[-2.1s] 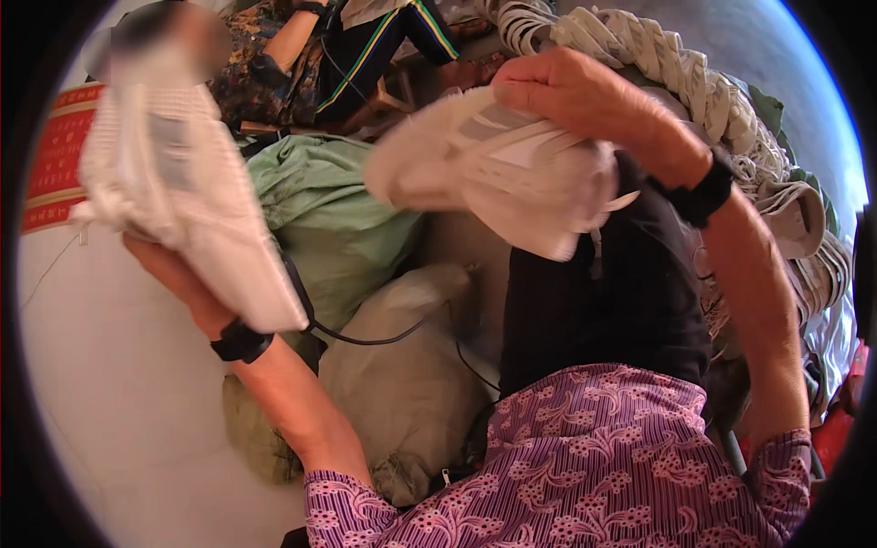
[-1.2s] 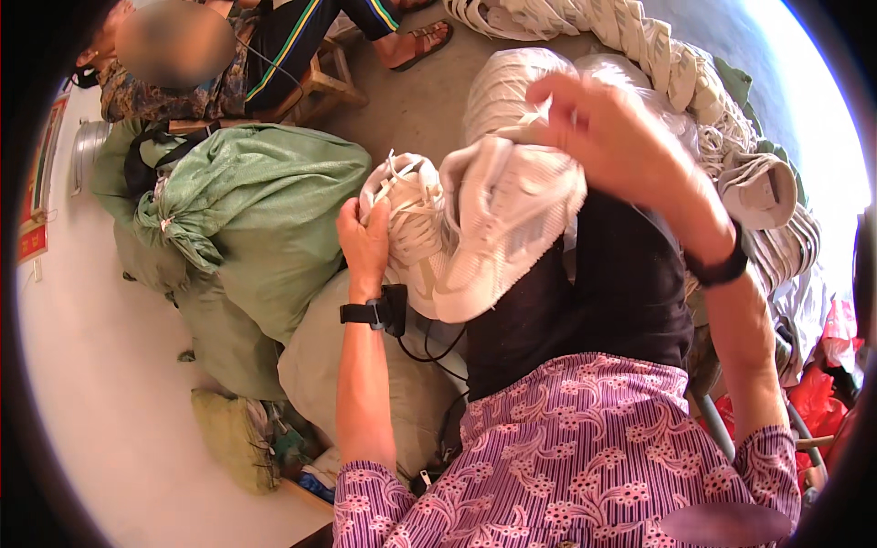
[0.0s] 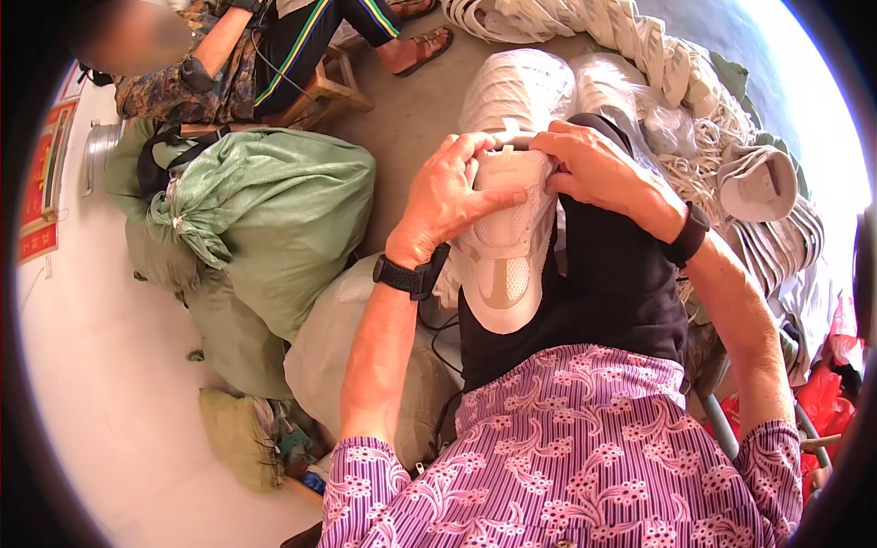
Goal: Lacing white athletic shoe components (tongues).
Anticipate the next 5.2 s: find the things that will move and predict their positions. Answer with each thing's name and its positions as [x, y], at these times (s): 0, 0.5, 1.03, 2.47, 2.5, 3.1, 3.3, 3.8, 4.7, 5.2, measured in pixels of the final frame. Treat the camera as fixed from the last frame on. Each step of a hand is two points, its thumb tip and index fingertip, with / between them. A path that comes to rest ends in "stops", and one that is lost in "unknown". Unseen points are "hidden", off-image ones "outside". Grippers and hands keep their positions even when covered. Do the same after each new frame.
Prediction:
white athletic shoe upper: [504, 233] [509, 234] [500, 231] [501, 236] [499, 237] [476, 236] [472, 237] [496, 224] stops
flat white shoelace: hidden hidden hidden hidden hidden hidden [699, 215] [670, 182] [624, 171] [544, 265]
left hand: [520, 193]/[492, 156] [515, 171]/[493, 138] [459, 150]/[460, 145] [471, 154]/[469, 156] [468, 155]/[468, 158] [450, 158]/[449, 164] [450, 157]/[448, 162] [486, 158]/[486, 165] [361, 224]/[406, 268] [260, 243]/[266, 274]
right hand: [558, 179]/[539, 150] [556, 165]/[539, 153] [521, 174]/[495, 151] [516, 212]/[510, 177] [515, 214]/[509, 178] [700, 223]/[698, 217] [697, 229]/[694, 219] [638, 214]/[637, 207] [685, 221]/[681, 212] [676, 254]/[676, 243]

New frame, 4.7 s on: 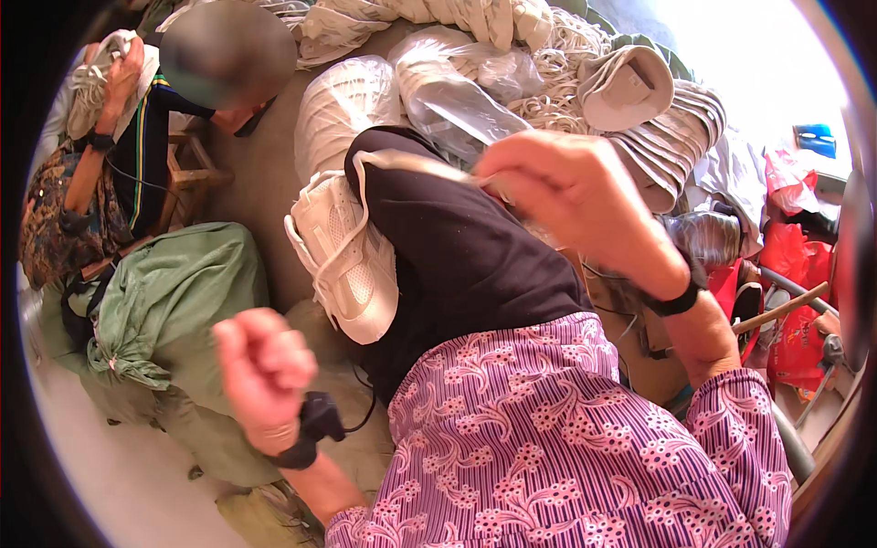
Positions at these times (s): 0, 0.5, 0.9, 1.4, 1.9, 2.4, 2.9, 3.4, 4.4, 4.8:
flat white shoelace: [404, 163] [373, 290] [422, 267] [376, 324] [355, 341] [396, 300] [413, 292] [413, 289] [408, 293] [407, 295]
left hand: [215, 323]/[262, 345] [162, 367]/[179, 390] [166, 412]/[176, 427] [311, 362]/[348, 381] [266, 367]/[285, 374] [338, 278]/[331, 254] [341, 275]/[342, 269] [335, 270]/[335, 267] [343, 262]/[342, 267] [341, 264]/[340, 271]
right hand: [497, 180]/[494, 170] [530, 206]/[526, 195] [759, 23]/[751, 3] [400, 251]/[348, 231] [377, 272]/[382, 267] [339, 269]/[340, 262] [370, 253]/[374, 245] [375, 256]/[371, 247] [385, 261]/[366, 249] [387, 259]/[364, 250]

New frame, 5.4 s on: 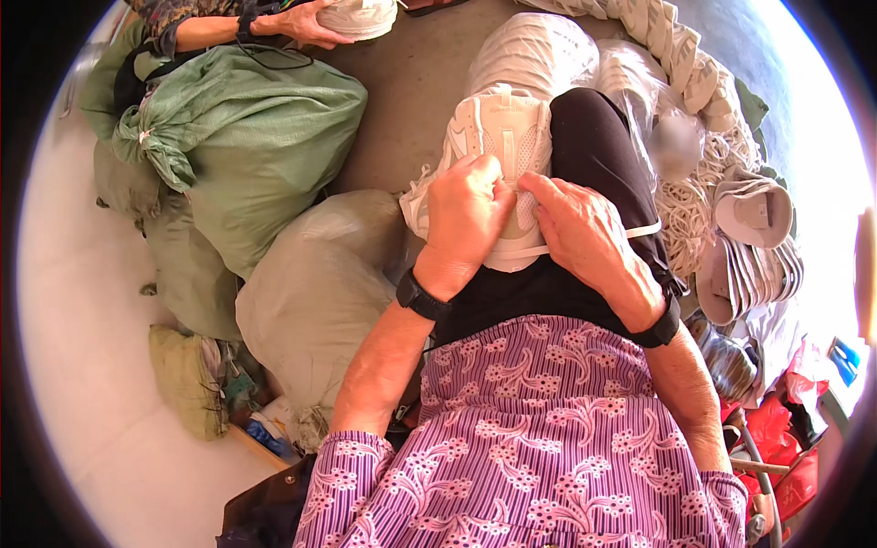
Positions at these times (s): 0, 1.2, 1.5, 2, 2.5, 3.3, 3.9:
flat white shoelace: [537, 251] [538, 249] [543, 247] [544, 244] [548, 245] [559, 235] [573, 222]
left hand: [503, 179]/[489, 186] [495, 168]/[487, 170] [501, 171]/[490, 174] [502, 172]/[492, 177] [515, 180]/[504, 184] [517, 172]/[509, 166] [521, 183]/[511, 170]
right hand: [547, 208]/[531, 184] [549, 202]/[534, 184] [550, 199]/[540, 183] [550, 197]/[544, 186] [547, 193]/[545, 185] [544, 175]/[544, 170] [592, 159]/[595, 158]

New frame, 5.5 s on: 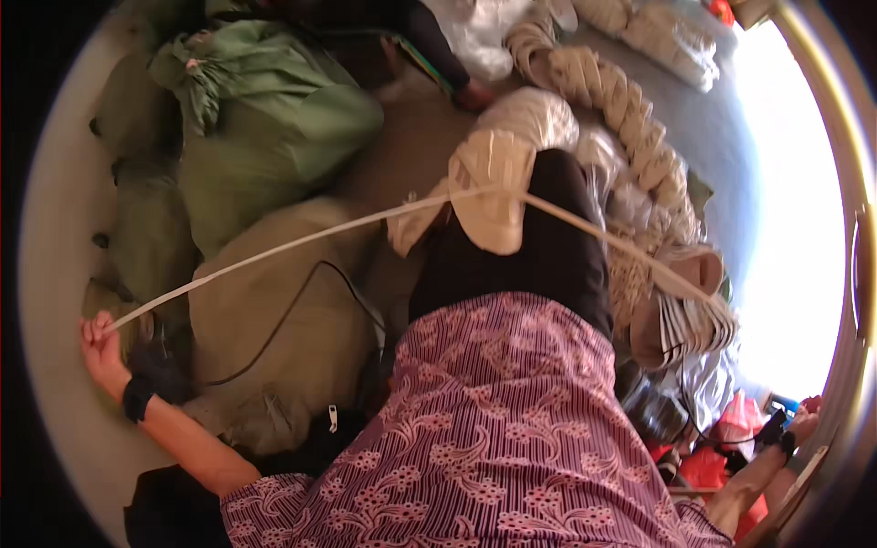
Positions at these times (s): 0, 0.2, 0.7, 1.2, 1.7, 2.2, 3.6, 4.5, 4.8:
flat white shoelace: [480, 192] [485, 188] [511, 187] [553, 202] [551, 205] [544, 205] [497, 208] [545, 187] [572, 162]
left hand: [83, 315]/[85, 325] [70, 313]/[72, 327] [473, 121]/[499, 135] [540, 160]/[539, 184] [528, 172]/[544, 170] [526, 173]/[523, 187] [507, 176]/[507, 185] [462, 217]/[457, 215] [510, 213]/[508, 206]
right hand: [808, 406]/[814, 401] [777, 356]/[786, 342] [582, 177]/[573, 170] [557, 152]/[534, 145] [557, 167]/[535, 161] [543, 169]/[530, 168] [519, 196]/[518, 195] unknown

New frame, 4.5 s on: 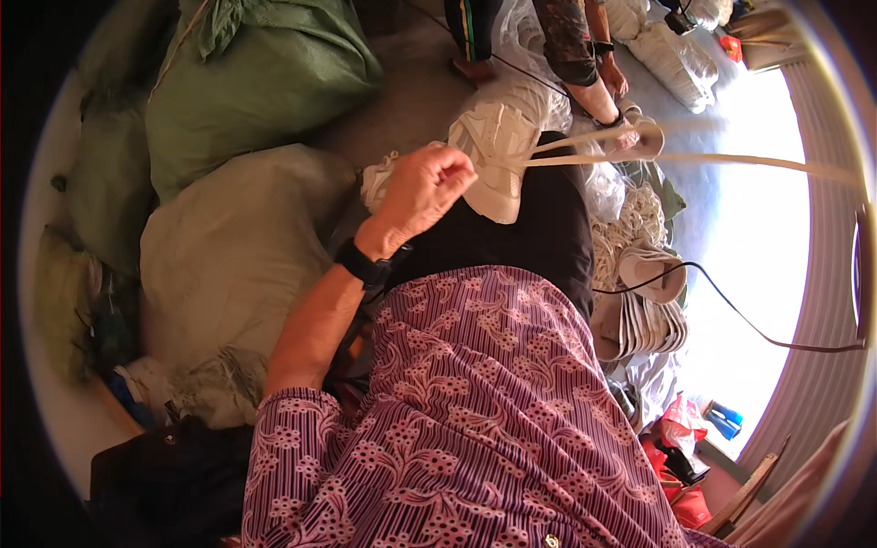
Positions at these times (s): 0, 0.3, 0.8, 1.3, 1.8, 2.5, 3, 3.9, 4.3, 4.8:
flat white shoelace: [562, 160] [576, 145] [557, 150] [582, 168] [460, 148] [450, 175] [453, 177] [461, 166] [483, 158] [490, 159]
left hand: [473, 175]/[467, 172] [518, 180]/[514, 174] [518, 184]/[520, 179] [574, 131]/[579, 137] [184, 105]/[199, 105] [148, 244]/[155, 234] [141, 284]/[146, 276] [202, 180]/[221, 183] [436, 118]/[444, 151] [485, 142]/[487, 155]

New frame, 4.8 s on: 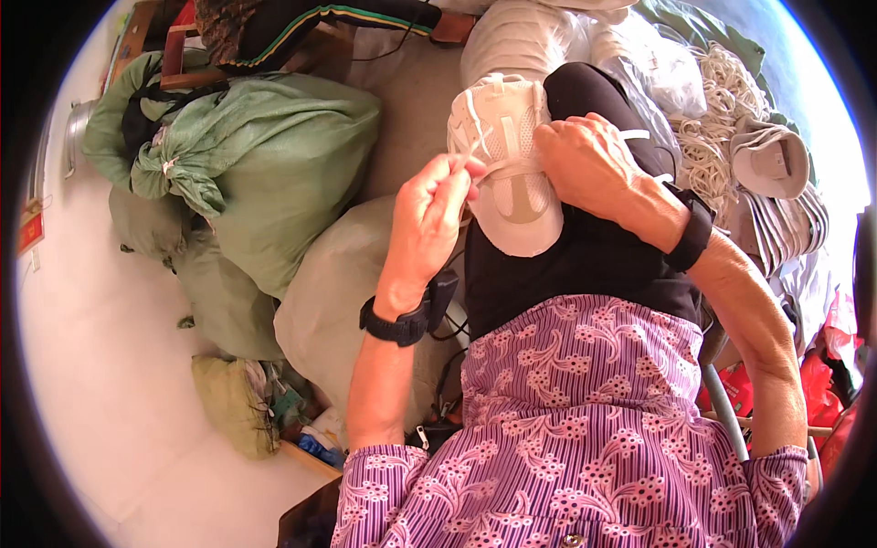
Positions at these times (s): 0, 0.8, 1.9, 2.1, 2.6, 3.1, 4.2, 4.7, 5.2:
flat white shoelace: [493, 169] [497, 177] [508, 174] [509, 173] [503, 174] [514, 172] [514, 171] [504, 180] [507, 176]
left hand: [463, 170]/[482, 173] [478, 168]/[482, 172] [488, 168]/[478, 184] [495, 173]/[484, 189] [487, 173]/[484, 188] [495, 172]/[486, 187] [501, 174]/[491, 180] [488, 175]/[487, 152] [498, 183]/[496, 172]
right hand: [555, 161]/[553, 156] [533, 169]/[502, 165] [530, 167]/[508, 164] [529, 170]/[508, 165] [536, 168]/[512, 165] [534, 169]/[513, 164] [537, 168]/[516, 163] [529, 168]/[517, 169] [507, 157]/[501, 156]

